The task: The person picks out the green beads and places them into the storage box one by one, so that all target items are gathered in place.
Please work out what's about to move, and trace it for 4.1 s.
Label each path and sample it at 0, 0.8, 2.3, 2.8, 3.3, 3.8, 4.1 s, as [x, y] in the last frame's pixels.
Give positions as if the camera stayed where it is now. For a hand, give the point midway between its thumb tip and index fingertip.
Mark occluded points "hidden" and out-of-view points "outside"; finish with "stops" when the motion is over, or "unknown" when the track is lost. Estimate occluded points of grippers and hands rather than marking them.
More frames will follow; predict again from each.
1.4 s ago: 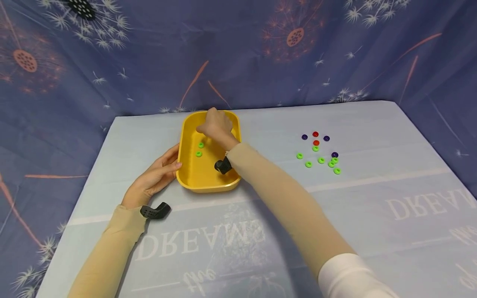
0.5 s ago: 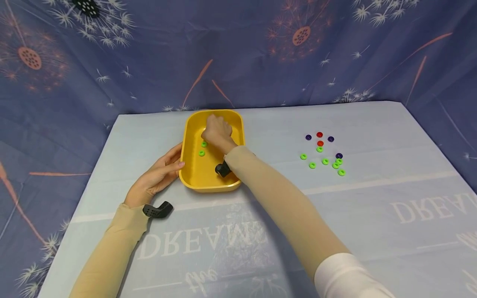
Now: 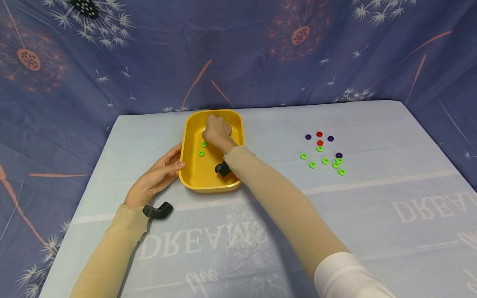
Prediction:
right hand: [207, 133] [208, 117] [295, 121] [316, 129] [330, 137] [343, 143] [345, 146]

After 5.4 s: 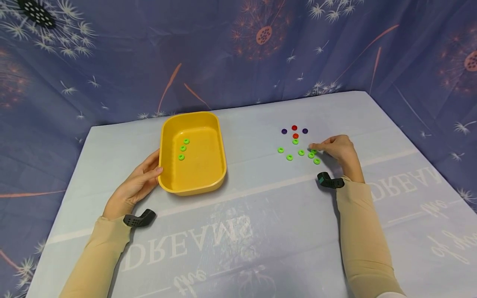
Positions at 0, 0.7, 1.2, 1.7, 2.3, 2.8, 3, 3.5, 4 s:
right hand: [318, 148] [317, 151] [317, 151] [317, 152] [310, 140] [268, 130] [246, 124] [198, 124] [183, 136]

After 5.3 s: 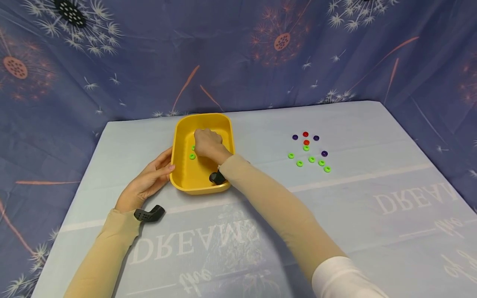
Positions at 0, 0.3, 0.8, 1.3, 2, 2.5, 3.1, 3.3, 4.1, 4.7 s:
right hand: [195, 147] [195, 146] [201, 136] [235, 122] [305, 128] [314, 134] [314, 137] [312, 137] [312, 143] [309, 148]

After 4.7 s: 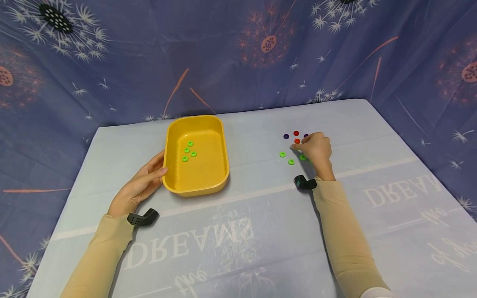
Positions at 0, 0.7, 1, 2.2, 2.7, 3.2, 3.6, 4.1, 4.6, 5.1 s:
right hand: [299, 146] [299, 147] [299, 148] [298, 148] [296, 145] [288, 141] [266, 134] [229, 138] [198, 139] [188, 146]

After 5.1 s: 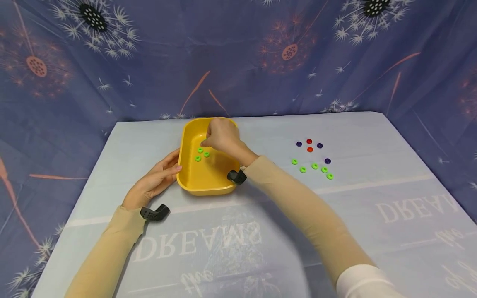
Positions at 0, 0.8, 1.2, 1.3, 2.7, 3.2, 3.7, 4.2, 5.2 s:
right hand: [205, 146] [208, 143] [209, 144] [209, 144] [256, 132] [273, 140] [288, 146] [297, 149] [313, 155]

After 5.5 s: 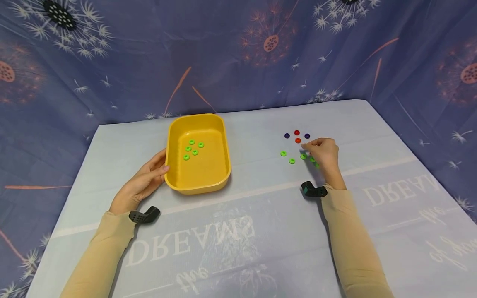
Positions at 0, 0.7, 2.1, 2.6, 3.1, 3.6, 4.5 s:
right hand: [306, 147] [306, 154] [309, 154] [308, 152] [300, 150] [279, 139] [222, 120]

